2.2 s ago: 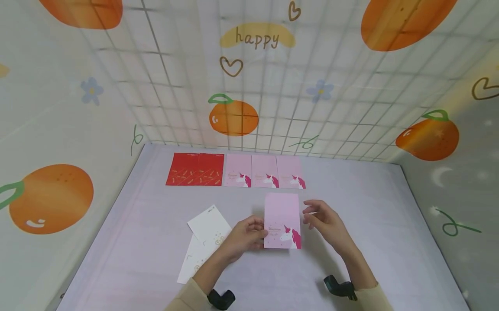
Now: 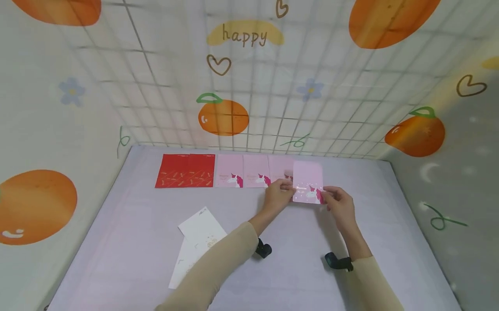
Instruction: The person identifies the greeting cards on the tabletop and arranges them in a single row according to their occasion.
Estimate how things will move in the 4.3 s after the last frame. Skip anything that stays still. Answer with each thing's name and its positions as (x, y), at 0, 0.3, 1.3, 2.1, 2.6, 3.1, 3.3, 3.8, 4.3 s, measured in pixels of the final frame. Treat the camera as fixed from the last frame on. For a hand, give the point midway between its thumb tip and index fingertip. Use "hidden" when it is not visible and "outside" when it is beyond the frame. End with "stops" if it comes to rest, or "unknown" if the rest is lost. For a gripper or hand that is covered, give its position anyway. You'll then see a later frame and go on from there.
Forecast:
pink unicorn greeting card: (308, 182) (313, 173) (309, 172) stops
left hand: (292, 186) (297, 179) (302, 187) (301, 187) (292, 187) (253, 197) (242, 201) (212, 210) (189, 216)
right hand: (321, 189) (327, 179) (325, 179) (324, 179) (323, 176) (306, 183) (298, 187) (279, 195) (257, 197)

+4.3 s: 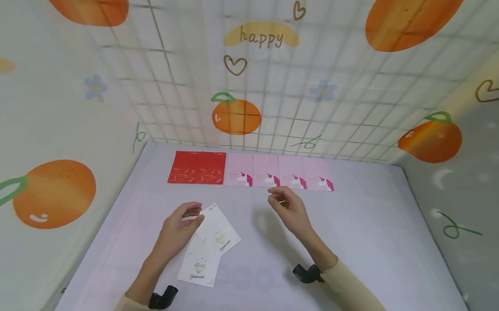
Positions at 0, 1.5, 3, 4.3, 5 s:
white diamond greeting card: (215, 230) (214, 228) (217, 233) (233, 232) (267, 222)
left hand: (201, 211) (193, 223) (195, 225) (211, 220) (241, 223)
right hand: (267, 195) (215, 210) (221, 211) (241, 207) (280, 202)

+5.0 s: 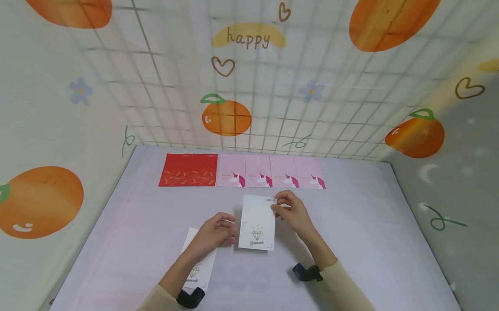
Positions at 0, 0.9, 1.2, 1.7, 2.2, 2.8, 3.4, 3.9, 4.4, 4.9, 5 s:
white diamond greeting card: (257, 222) (268, 224) (267, 224) (264, 217) (261, 213) (268, 211) (296, 196) (313, 187) (322, 184) (327, 178) (329, 177)
left hand: (234, 224) (250, 231) (250, 232) (247, 227) (245, 223) (252, 220) (281, 205) (297, 195) (306, 192) (311, 186) (313, 184)
right hand: (272, 202) (282, 204) (281, 204) (277, 211) (275, 222) (281, 220) (308, 207) (325, 196) (335, 193) (340, 187) (341, 185)

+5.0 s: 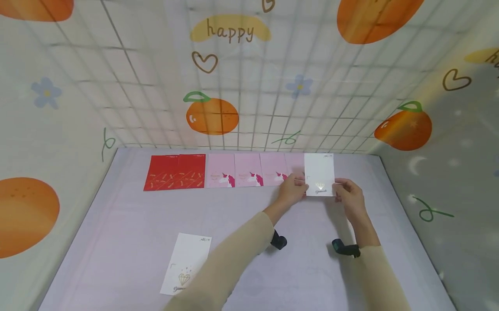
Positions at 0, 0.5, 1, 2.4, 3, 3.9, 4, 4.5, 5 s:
white diamond greeting card: (320, 175) (329, 168) (331, 170) (328, 174) stops
left hand: (304, 182) (300, 186) (280, 199) (238, 212) (220, 217) (187, 224) (185, 224) (179, 230) (178, 238)
right hand: (332, 181) (342, 174) (344, 174) (334, 175) (296, 187) (251, 201) (249, 203) (235, 212) (217, 229)

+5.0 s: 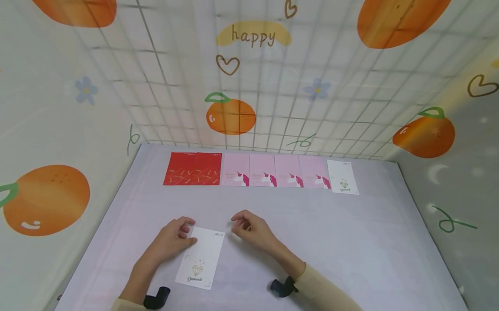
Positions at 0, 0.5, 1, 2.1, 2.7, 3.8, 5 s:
white diamond greeting card: (200, 257) (200, 257) (200, 257) (200, 259) (202, 256) (237, 232) (235, 230)
left hand: (194, 231) (194, 232) (194, 234) (194, 234) (196, 231) (219, 231) (221, 230)
right hand: (231, 225) (228, 231) (224, 233) (218, 234) (220, 232) (252, 210) (254, 212)

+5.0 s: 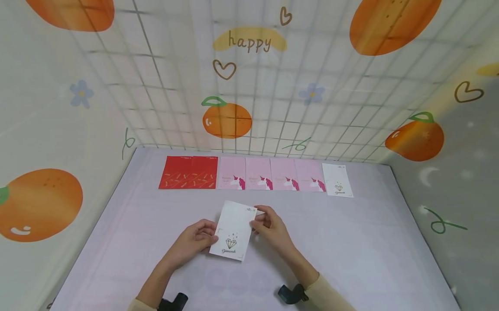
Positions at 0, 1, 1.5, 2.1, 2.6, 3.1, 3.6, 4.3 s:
white diamond greeting card: (233, 231) (236, 211) (260, 203) (289, 199) (310, 199) (321, 197) (350, 183) (367, 180)
left hand: (217, 233) (222, 219) (245, 210) (274, 205) (296, 204) (306, 203) (303, 204) (288, 215)
right hand: (251, 215) (251, 224) (273, 216) (301, 212) (323, 211) (334, 209) (363, 194) (380, 189)

